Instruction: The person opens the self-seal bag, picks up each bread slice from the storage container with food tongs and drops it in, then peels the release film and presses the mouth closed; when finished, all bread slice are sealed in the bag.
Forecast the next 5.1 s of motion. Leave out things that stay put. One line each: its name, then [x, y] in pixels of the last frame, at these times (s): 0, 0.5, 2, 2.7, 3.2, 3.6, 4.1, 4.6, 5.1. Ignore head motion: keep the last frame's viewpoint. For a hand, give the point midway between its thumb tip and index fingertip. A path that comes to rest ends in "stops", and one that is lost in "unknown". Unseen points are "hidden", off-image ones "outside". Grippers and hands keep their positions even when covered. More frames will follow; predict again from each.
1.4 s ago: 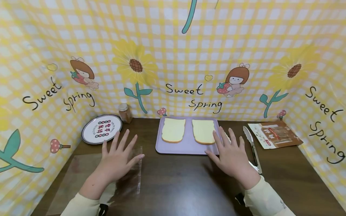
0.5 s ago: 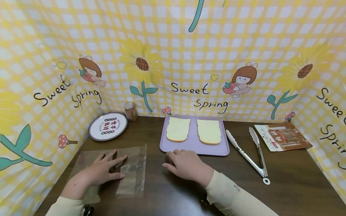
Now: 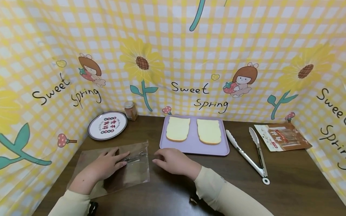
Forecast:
clear plastic self-seal bag: [112, 169] [113, 169] [109, 171] [121, 166] [125, 165] [127, 164] [128, 166] [127, 166] [126, 167]
left hand: [124, 157] [128, 156] [124, 160] [129, 147] [133, 146] [122, 155] [115, 162] stops
right hand: [149, 157] [142, 153] [139, 154] [142, 147] [140, 148] [146, 147] [144, 149] [144, 151] [135, 146]

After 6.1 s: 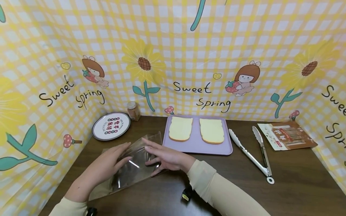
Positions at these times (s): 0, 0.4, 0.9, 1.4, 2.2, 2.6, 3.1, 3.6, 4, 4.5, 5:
clear plastic self-seal bag: [126, 166] [129, 164] [130, 164] [128, 159] [130, 156] stops
left hand: [127, 149] [137, 143] [142, 143] [141, 141] [140, 136] [136, 136] stops
right hand: [139, 141] [141, 140] [143, 139] [147, 133] [171, 125] [214, 131] [247, 134] [253, 145] [250, 143] [247, 144] [248, 147]

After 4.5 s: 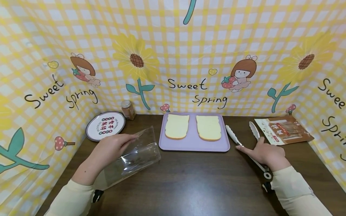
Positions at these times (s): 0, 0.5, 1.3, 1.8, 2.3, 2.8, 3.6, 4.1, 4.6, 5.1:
white and metal food tongs: [253, 151] [253, 149] [255, 134] [239, 128] [206, 133] [186, 137] [186, 143] [187, 142] stops
right hand: [244, 141] [245, 143] [246, 132] [231, 122] [201, 128] [181, 135] [181, 140] [182, 140] stops

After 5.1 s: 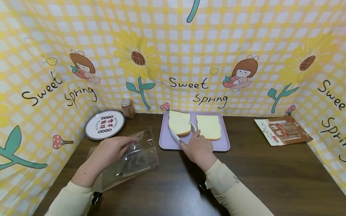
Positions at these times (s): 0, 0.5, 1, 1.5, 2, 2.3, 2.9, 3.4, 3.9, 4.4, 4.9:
white and metal food tongs: [189, 140] [191, 138] [194, 139] [198, 141] [204, 143] [206, 145] [207, 149] [202, 157] [201, 161] [198, 159] [195, 157]
bread slice: [180, 123] [181, 122] [180, 123] [182, 122] [185, 123] [182, 124] [178, 131] [172, 149] [169, 160] [167, 164] [164, 164]
left hand: [130, 141] [131, 141] [132, 141] [132, 144] [133, 145] [133, 145] [133, 145] [133, 145] [133, 146] [133, 149] [134, 150]
right hand: [184, 137] [187, 136] [189, 138] [193, 139] [198, 141] [199, 142] [200, 146] [196, 155] [194, 160] [191, 159] [188, 156]

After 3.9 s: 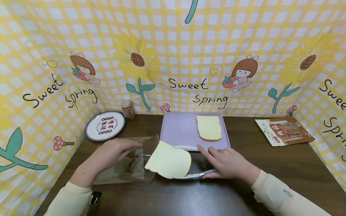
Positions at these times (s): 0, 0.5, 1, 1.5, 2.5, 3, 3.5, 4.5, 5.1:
white and metal food tongs: [201, 162] [198, 160] [194, 158] [190, 156] [184, 155] [181, 156] [178, 156] [178, 157] [174, 161]
bread slice: [169, 161] [167, 165] [164, 165] [159, 162] [153, 161] [151, 162] [147, 162] [147, 162] [144, 166]
right hand: [193, 161] [191, 160] [188, 157] [183, 156] [177, 155] [175, 155] [172, 155] [172, 156] [168, 160]

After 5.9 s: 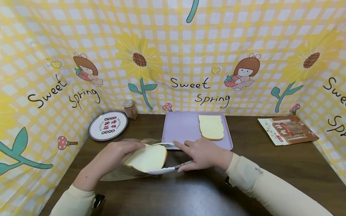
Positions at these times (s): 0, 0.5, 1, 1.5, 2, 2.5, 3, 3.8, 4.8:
clear plastic self-seal bag: [125, 161] [127, 163] [127, 162] [126, 161] [126, 162] [129, 162] [130, 162] [130, 163] [133, 168]
bread slice: [147, 158] [152, 158] [149, 159] [149, 157] [146, 161] [145, 160] [144, 160] [143, 160] [141, 166]

